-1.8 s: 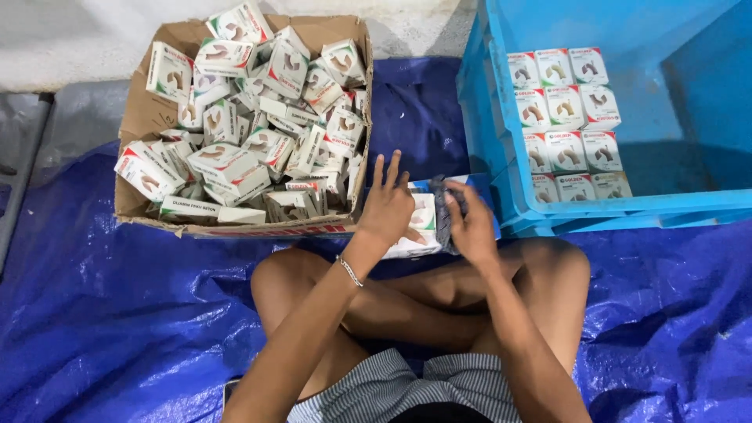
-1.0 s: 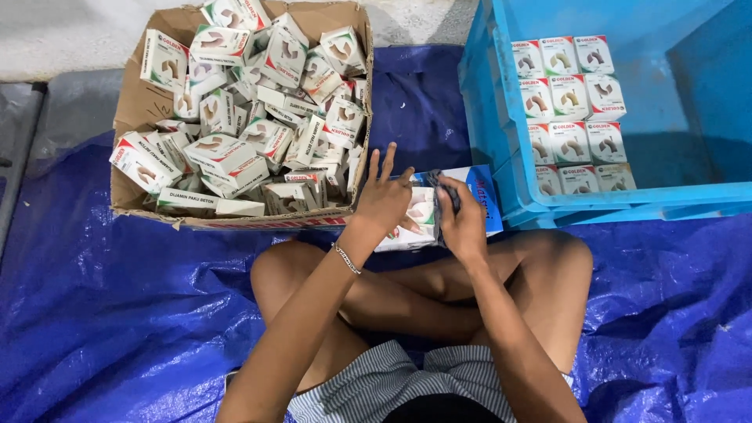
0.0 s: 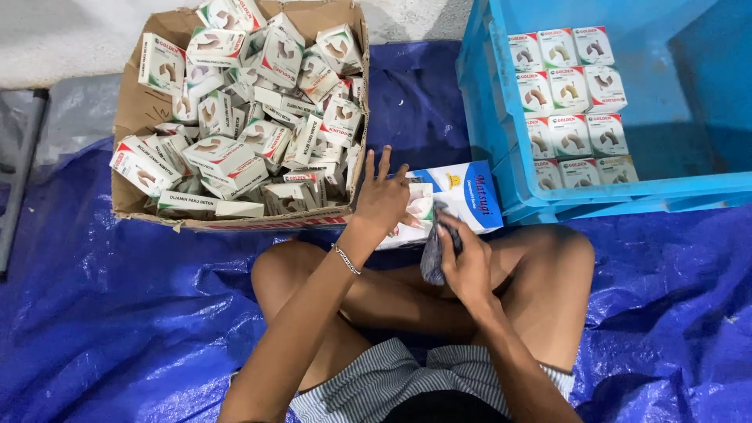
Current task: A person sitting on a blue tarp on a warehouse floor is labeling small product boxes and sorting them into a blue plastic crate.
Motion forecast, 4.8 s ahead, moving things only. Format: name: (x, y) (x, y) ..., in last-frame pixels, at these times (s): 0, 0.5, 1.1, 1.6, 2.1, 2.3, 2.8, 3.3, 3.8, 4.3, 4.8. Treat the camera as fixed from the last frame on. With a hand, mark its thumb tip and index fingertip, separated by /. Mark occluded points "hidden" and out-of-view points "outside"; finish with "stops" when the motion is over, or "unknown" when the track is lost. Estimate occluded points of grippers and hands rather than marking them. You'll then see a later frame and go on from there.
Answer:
blue-gray patterned cloth: (436, 253) (446, 210) (428, 258) (443, 216) (437, 242) (439, 206) (435, 231) (459, 206) (440, 203) (440, 208) (460, 195)
small white Golden product box: (416, 206) (418, 210) (416, 209) (417, 208) (418, 207) (416, 209) (418, 206) (424, 207) (406, 250) (409, 252) (425, 226)
left hand: (414, 224)/(402, 183) (433, 192)/(398, 200) (409, 239)/(408, 176) (408, 235)/(407, 175) (407, 229)/(409, 177) (402, 213)/(412, 178) (399, 222)/(410, 178) (433, 237)/(409, 188) (436, 218)/(415, 207) (414, 255)/(405, 237) (422, 223)/(415, 207)
right hand: (443, 227)/(440, 211) (449, 190)/(447, 176) (435, 236)/(433, 222) (438, 201)/(439, 188) (429, 231)/(423, 221) (438, 195)/(432, 190) (432, 226)/(426, 219) (466, 192)/(464, 180) (452, 189)/(450, 179) (448, 192)/(443, 183) (476, 172)/(475, 160)

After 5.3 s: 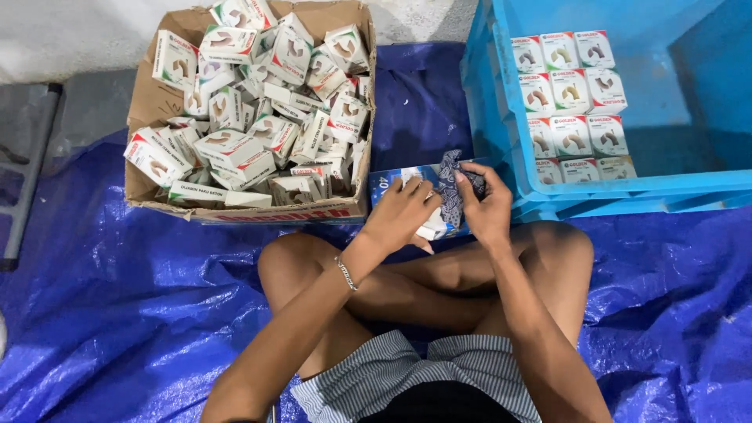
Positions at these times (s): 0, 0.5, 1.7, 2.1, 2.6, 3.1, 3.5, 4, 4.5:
blue-gray patterned cloth: (454, 188) (448, 194) (442, 224) (415, 214) (411, 202) (430, 189) (442, 207) (443, 217) (433, 222)
small white Golden product box: (428, 219) (420, 210) (420, 200) (420, 195) (418, 190) (418, 204) (420, 203) stops
left hand: (425, 248)/(432, 200) (412, 234)/(414, 174) stops
right hand: (462, 172)/(464, 161) (441, 181)/(445, 163) (432, 220)/(430, 209) (404, 216)/(400, 212) (407, 200)/(402, 196) (423, 190)/(422, 165) (427, 204)/(431, 192) (428, 220)/(434, 187) (416, 229)/(419, 203)

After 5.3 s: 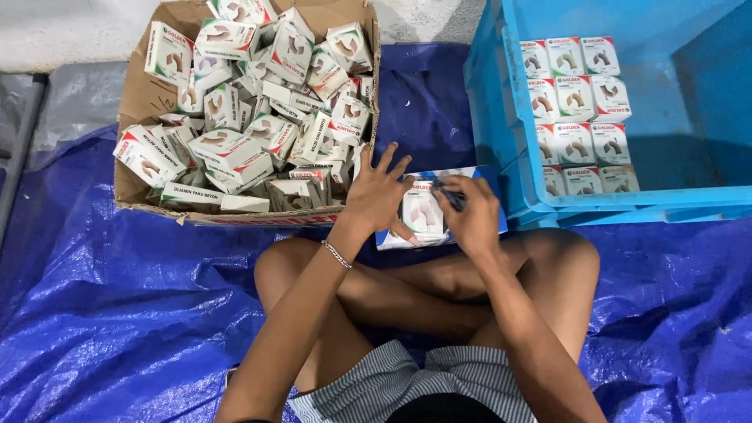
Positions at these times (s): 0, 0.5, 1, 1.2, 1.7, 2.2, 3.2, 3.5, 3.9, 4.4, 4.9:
blue-gray patterned cloth: (450, 197) (458, 217) (451, 230) (440, 194) stops
small white Golden product box: (422, 208) (423, 207) (420, 201) (415, 193) (535, 142) (598, 126) (556, 127) (555, 124) hidden hidden hidden
left hand: (413, 240)/(412, 181) (412, 237)/(411, 179) (409, 235)/(400, 170) (404, 230)/(393, 162) (510, 187)/(506, 106) (566, 162)/(570, 93) (544, 146)/(546, 128) (549, 140)/(550, 131) (565, 148)/(555, 142) (405, 151)/(391, 136) (234, 168)/(202, 126)
right hand: (436, 193)/(442, 181) (440, 210)/(446, 203) (446, 177)/(439, 183) (428, 200)/(436, 142) (547, 191)/(555, 90) (608, 155)/(606, 91) (565, 152)/(549, 124) (571, 148)/(562, 135) (571, 138)/(574, 139) (400, 147)/(396, 134) (216, 149)/(203, 118)

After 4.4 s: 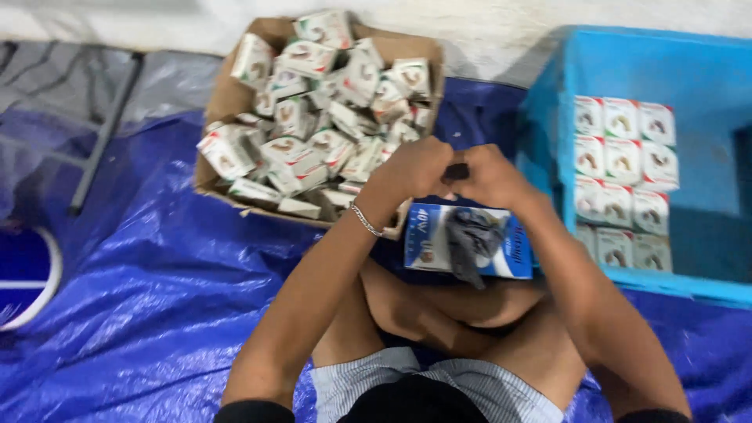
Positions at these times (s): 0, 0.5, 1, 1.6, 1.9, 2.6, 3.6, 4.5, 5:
blue-gray patterned cloth: (474, 241) (474, 241) (474, 241) (474, 241) (474, 241) (474, 241) (474, 241) (498, 237) (466, 230)
small white Golden product box: (223, 154) (223, 154) (232, 139) (270, 135) (325, 139) (382, 164) (447, 236) (453, 241) (453, 242)
left hand: (448, 193)/(437, 176) (295, 176)/(275, 135) (249, 168)/(213, 139) (291, 159)/(251, 122) (343, 162)/(311, 123) (381, 206)/(380, 132) (429, 247)/(460, 199) (442, 267)/(446, 212) (441, 262)/(441, 213)
right hand: (443, 189)/(442, 176) (285, 160)/(278, 131) (247, 142)/(221, 124) (250, 145)/(271, 121) (304, 149)/(333, 129) (363, 181)/(385, 139) (454, 215)/(454, 204) (498, 255)/(502, 231) (457, 243)/(456, 224)

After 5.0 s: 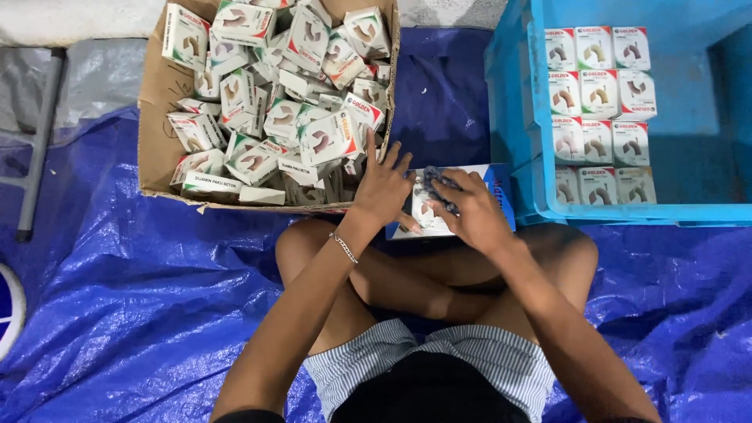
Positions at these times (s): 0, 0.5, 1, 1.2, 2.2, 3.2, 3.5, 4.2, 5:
blue-gray patterned cloth: (439, 189) (443, 190) (458, 198) (427, 207) (472, 198) (456, 219) (456, 189) (440, 195) (452, 221)
left hand: (419, 227)/(412, 176) (419, 231)/(415, 176) (421, 232)/(420, 179) (422, 232)/(420, 179) (424, 238)/(422, 182) stops
right hand: (432, 205)/(428, 184) (438, 194)/(433, 181) (445, 202)/(449, 197) (423, 210)/(417, 202) (446, 207)/(444, 195) (429, 246)/(430, 224) (433, 206)/(437, 185) (421, 214)/(425, 191) (426, 250)/(429, 225)

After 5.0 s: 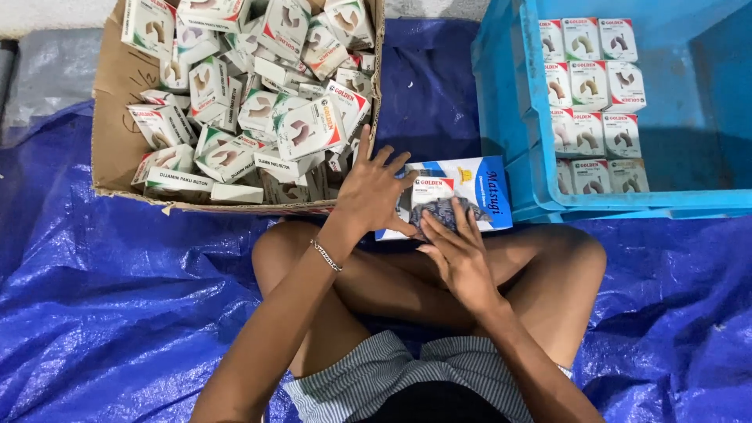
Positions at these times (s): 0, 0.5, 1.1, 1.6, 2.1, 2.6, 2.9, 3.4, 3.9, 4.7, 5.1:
blue-gray patterned cloth: (447, 216) (427, 200) (433, 196) (442, 183) (458, 191) (456, 207) (439, 186) (452, 184) (459, 203) (445, 179) (451, 205)
right hand: (419, 249)/(421, 222) (411, 233)/(413, 206) (412, 227)/(415, 205) (414, 209)/(418, 188) (435, 212)/(445, 190) (441, 230)/(444, 210) (417, 214)/(419, 198) (424, 204)/(434, 182) (439, 216)/(445, 194) (423, 200)/(423, 181) (439, 226)/(436, 213)

